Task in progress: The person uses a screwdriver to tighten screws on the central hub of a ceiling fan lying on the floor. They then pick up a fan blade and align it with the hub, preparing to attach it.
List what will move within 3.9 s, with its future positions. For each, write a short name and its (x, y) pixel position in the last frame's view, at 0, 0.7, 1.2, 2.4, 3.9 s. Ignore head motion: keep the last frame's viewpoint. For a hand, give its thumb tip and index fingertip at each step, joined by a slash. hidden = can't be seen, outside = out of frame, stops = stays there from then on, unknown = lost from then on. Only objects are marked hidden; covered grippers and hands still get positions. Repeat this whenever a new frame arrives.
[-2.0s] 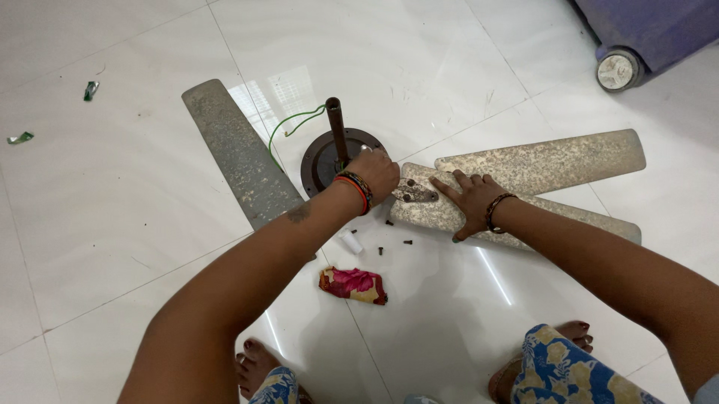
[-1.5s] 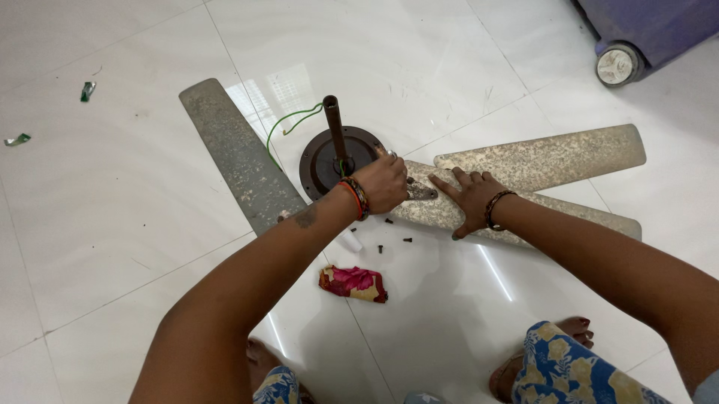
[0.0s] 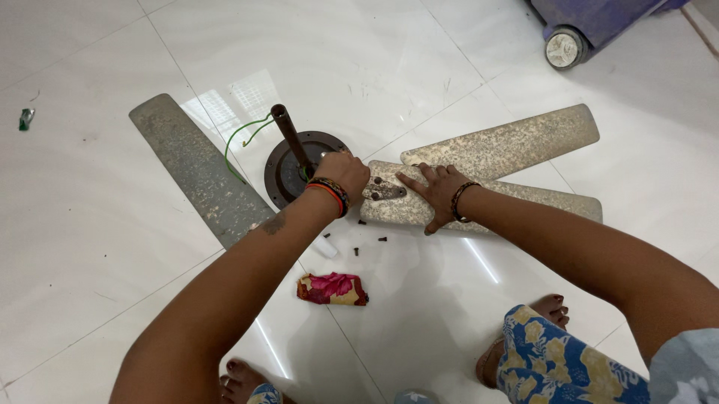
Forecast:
left hand: (351, 183)/(347, 184) (333, 189)/(324, 185) (338, 190)/(337, 185) (345, 188)/(344, 181) (349, 206)/(345, 202)

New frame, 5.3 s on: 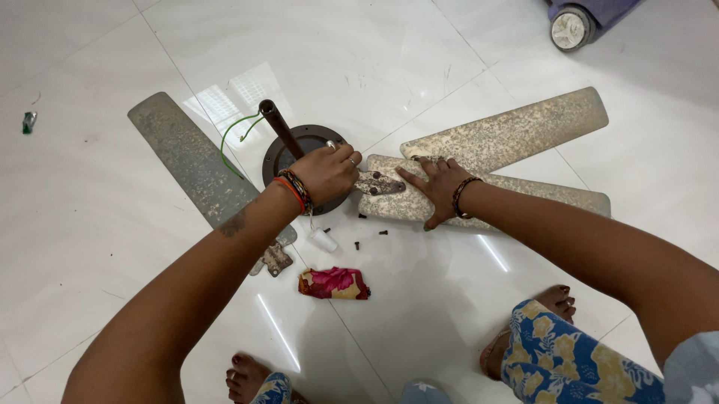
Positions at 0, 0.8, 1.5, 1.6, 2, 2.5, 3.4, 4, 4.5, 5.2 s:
left hand: (340, 176)/(336, 176) (344, 181)/(340, 180) (343, 177)/(340, 171) (344, 178)/(339, 171) (346, 180)/(342, 175) (350, 182)/(352, 171) (345, 177)/(345, 166) (356, 182)/(346, 175) (338, 181)/(346, 168) (336, 179)/(335, 172)

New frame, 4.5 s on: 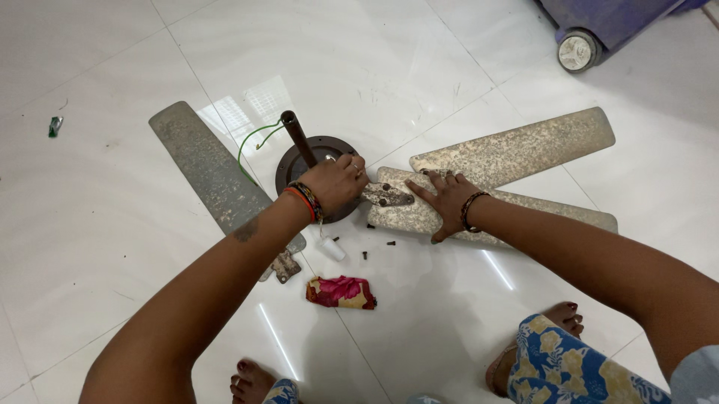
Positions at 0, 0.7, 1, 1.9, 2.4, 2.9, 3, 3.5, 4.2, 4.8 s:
small yellow-green screwdriver: hidden (358, 196) (351, 167) hidden hidden hidden hidden hidden hidden hidden
left hand: (348, 189)/(356, 176) (346, 187)/(345, 181) (336, 183)/(335, 174) (354, 197)/(354, 191) stops

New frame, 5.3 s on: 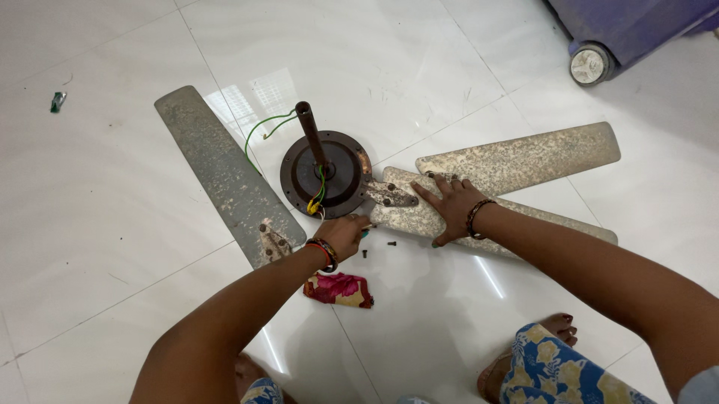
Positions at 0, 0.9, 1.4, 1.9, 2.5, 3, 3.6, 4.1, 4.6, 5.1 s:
small yellow-green screwdriver: hidden (329, 240) (354, 245) (362, 240) (364, 246) (372, 256) (380, 268) (380, 268) (337, 238) hidden
left hand: (355, 236)/(363, 228) (320, 239)/(323, 234) (342, 245)/(350, 235) (348, 246)/(366, 224) (346, 256)/(368, 244) (362, 252)/(381, 237) (376, 274)/(398, 254) (353, 289)/(380, 275) (351, 277)/(368, 266) (333, 199)/(340, 187)

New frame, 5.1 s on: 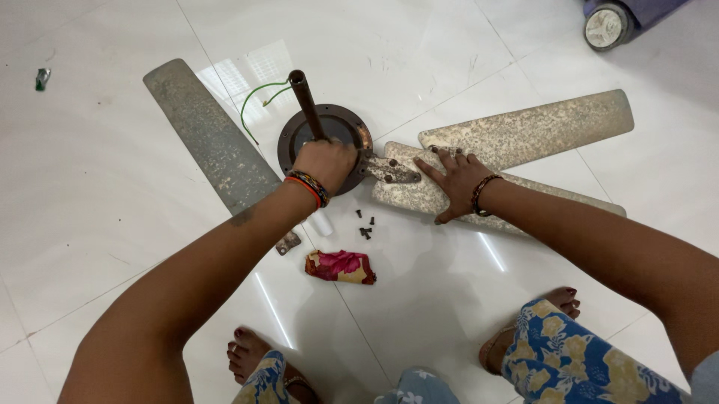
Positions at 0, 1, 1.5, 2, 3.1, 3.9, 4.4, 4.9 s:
left hand: (331, 172)/(338, 159) (341, 161)/(341, 155) (350, 162)/(341, 159) (359, 157)/(354, 153) (354, 156)/(351, 152) (349, 157)/(347, 154) (366, 151)/(359, 149) (364, 157)/(358, 153)

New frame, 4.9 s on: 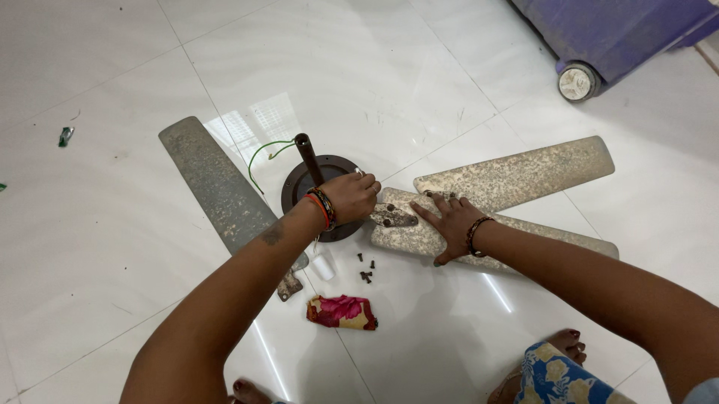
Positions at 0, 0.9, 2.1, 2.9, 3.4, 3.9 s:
left hand: (359, 203)/(354, 199) (356, 204)/(347, 194) (355, 197)/(346, 195) (364, 187)/(349, 185) (382, 195)/(376, 182) (360, 183)/(355, 179)
right hand: (437, 267)/(412, 205) (435, 267)/(409, 204) (434, 268)/(409, 206) (428, 247)/(408, 186) (414, 213)/(404, 174) (436, 249)/(413, 184)

